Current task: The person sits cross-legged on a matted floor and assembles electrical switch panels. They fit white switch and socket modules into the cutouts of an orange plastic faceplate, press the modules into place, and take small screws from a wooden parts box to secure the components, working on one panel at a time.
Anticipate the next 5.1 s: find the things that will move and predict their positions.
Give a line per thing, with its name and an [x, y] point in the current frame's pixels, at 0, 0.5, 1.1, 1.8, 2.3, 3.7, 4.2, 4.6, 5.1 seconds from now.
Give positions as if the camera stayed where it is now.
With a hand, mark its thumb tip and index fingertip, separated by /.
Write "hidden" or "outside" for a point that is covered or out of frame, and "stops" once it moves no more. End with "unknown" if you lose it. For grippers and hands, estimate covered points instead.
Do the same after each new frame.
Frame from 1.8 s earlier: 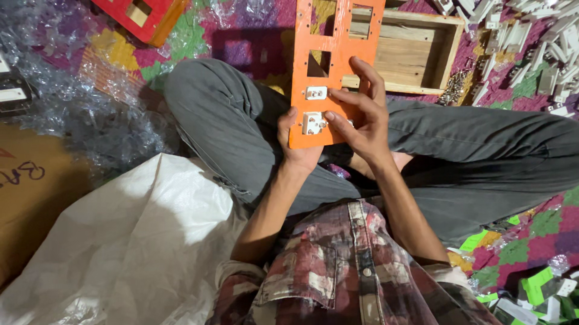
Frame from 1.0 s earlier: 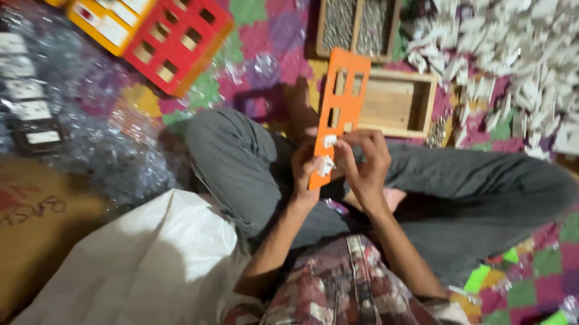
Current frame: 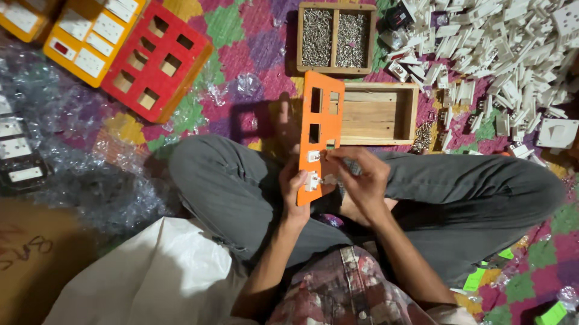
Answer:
white switch module: [314, 156] [314, 157] [313, 155] [308, 150] [313, 150] [314, 153] [316, 154] [326, 158] [311, 152]
left hand: [302, 171]/[307, 155] [303, 172]/[310, 155] [300, 170]/[313, 152] [296, 168]/[310, 148] [303, 166]/[308, 151] [306, 171]/[310, 154] [308, 173]/[312, 156] [320, 176]/[318, 159] [297, 168]/[308, 149]
right hand: [334, 159]/[336, 151] [368, 42]/[366, 32] [344, 55]/[343, 54] [345, 128]/[346, 123] [325, 151]/[326, 148] [325, 155]/[326, 148] [323, 155]/[328, 149] [333, 146]/[337, 157] [321, 156]/[326, 150]

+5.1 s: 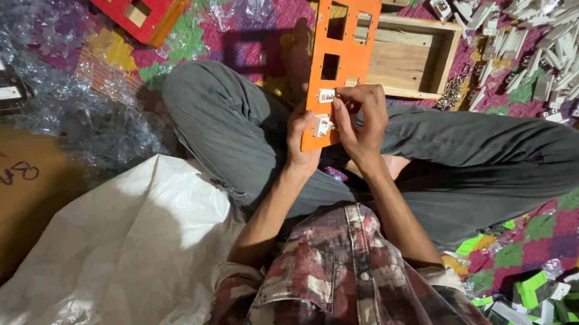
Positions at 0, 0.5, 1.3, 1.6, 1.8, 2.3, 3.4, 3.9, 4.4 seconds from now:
orange faceplate: [342, 66] [344, 67] [355, 72] [350, 69] [347, 68] [351, 69] [346, 65] [346, 66] [348, 69]
left hand: [308, 113]/[323, 93] [309, 116]/[325, 96] [320, 116]/[331, 100] [315, 113]/[328, 97] [314, 113]/[326, 100] [316, 113]/[330, 98] [298, 109]/[322, 96] [301, 110]/[325, 96] [311, 115]/[325, 98]
right hand: [339, 100]/[345, 93] [340, 96]/[347, 97] [348, 88]/[352, 102] [346, 95]/[349, 97] [342, 97]/[347, 95] [361, 86]/[360, 108] [332, 111]/[345, 95] [333, 111]/[339, 94] [343, 99]/[349, 96]

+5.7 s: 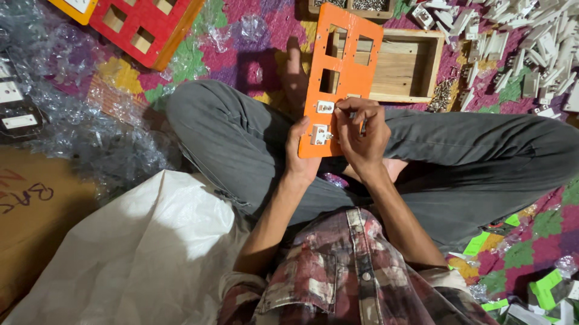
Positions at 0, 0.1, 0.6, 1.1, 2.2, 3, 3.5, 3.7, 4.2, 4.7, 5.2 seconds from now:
orange faceplate: [342, 81] [343, 81] [345, 82] [347, 86] [333, 93] stops
white switch module: [325, 107] [326, 107] [332, 110] [330, 114] [330, 122] stops
left hand: [303, 120]/[323, 108] [304, 119]/[324, 108] [317, 129]/[324, 109] [312, 129]/[325, 113] [327, 142]/[331, 120] [327, 139]/[331, 123] [326, 138]/[331, 124] [326, 137]/[330, 122] [325, 135]/[328, 120] stops
right hand: [340, 110]/[360, 118] [339, 109]/[358, 119] [341, 107]/[348, 109] [341, 112]/[346, 110] [348, 112]/[349, 105] [339, 123]/[344, 116] [341, 119]/[346, 115] [341, 119]/[345, 114] [343, 118]/[346, 112] [340, 121]/[344, 113] [348, 115]/[348, 110]

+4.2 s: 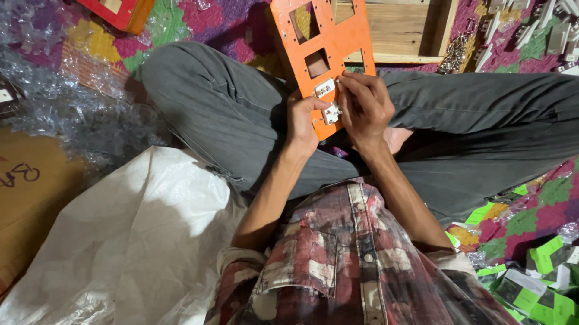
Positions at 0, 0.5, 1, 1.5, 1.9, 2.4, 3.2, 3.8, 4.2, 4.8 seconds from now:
orange faceplate: [331, 56] [332, 58] [333, 56] [329, 53] [330, 52] [258, 33] [89, 134] [117, 114] [120, 112] [131, 115]
white switch module: [325, 88] [326, 90] [326, 89] [324, 88] [321, 87] [258, 81] [134, 156] [161, 139] [162, 135] [168, 139]
left hand: [324, 103]/[327, 86] [324, 105]/[329, 87] [324, 100]/[327, 86] [324, 104]/[322, 81] [321, 98]/[319, 86] [254, 92]/[257, 68] [120, 166]/[119, 145] [142, 159]/[156, 132] [144, 151]/[158, 128] [134, 148]/[154, 122]
right hand: [343, 84]/[346, 76] [339, 87]/[344, 78] [348, 79]/[348, 74] outside [337, 76]/[352, 31] [270, 73]/[280, 9] [114, 163]/[96, 125] [139, 146]/[123, 115] [140, 146]/[130, 118] [150, 148]/[139, 116]

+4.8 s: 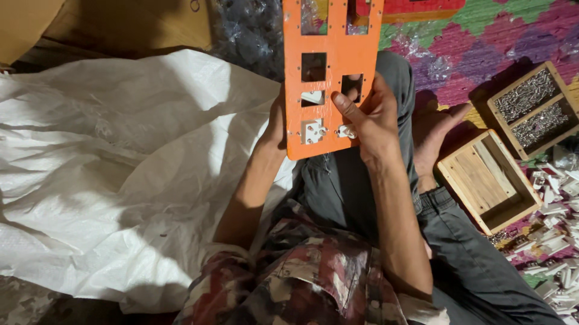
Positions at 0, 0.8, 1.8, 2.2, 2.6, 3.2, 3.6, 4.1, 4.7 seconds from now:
orange faceplate: [332, 63] [337, 77] [412, 98] [437, 120] [450, 139] [465, 225] [478, 233] [441, 194] [440, 189]
white switch module: [312, 97] [313, 89] [375, 103] [400, 142] [411, 158] [449, 200] [456, 213] [430, 175] [426, 176]
left hand: [289, 77]/[317, 78] [312, 83]/[327, 88] [352, 96]/[369, 88] [376, 115]/[404, 126] [403, 161]/[415, 145] [448, 184]/[474, 146] [437, 174]/[444, 148] [435, 178]/[432, 169] [431, 178]/[429, 169]
right hand: [333, 96]/[349, 73] [340, 108]/[355, 79] [402, 129]/[431, 107] [424, 146]/[449, 135] [432, 161]/[458, 153] [473, 231]/[494, 240] [489, 235]/[502, 248] [500, 201]/[524, 204] [507, 199]/[516, 202]

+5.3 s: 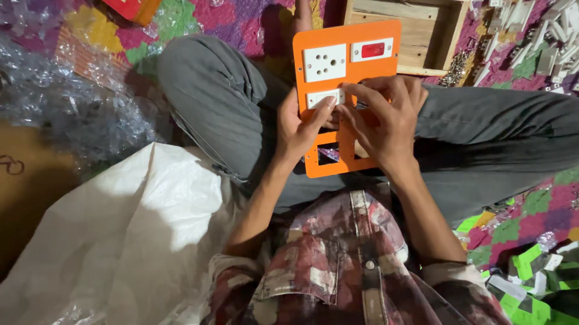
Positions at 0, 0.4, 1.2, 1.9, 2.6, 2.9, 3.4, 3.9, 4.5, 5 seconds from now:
right hand: [339, 105]/[348, 86] [341, 105]/[352, 87] outside outside [382, 61]/[387, 55] [347, 102]/[354, 89] [349, 98]/[356, 89] outside outside outside

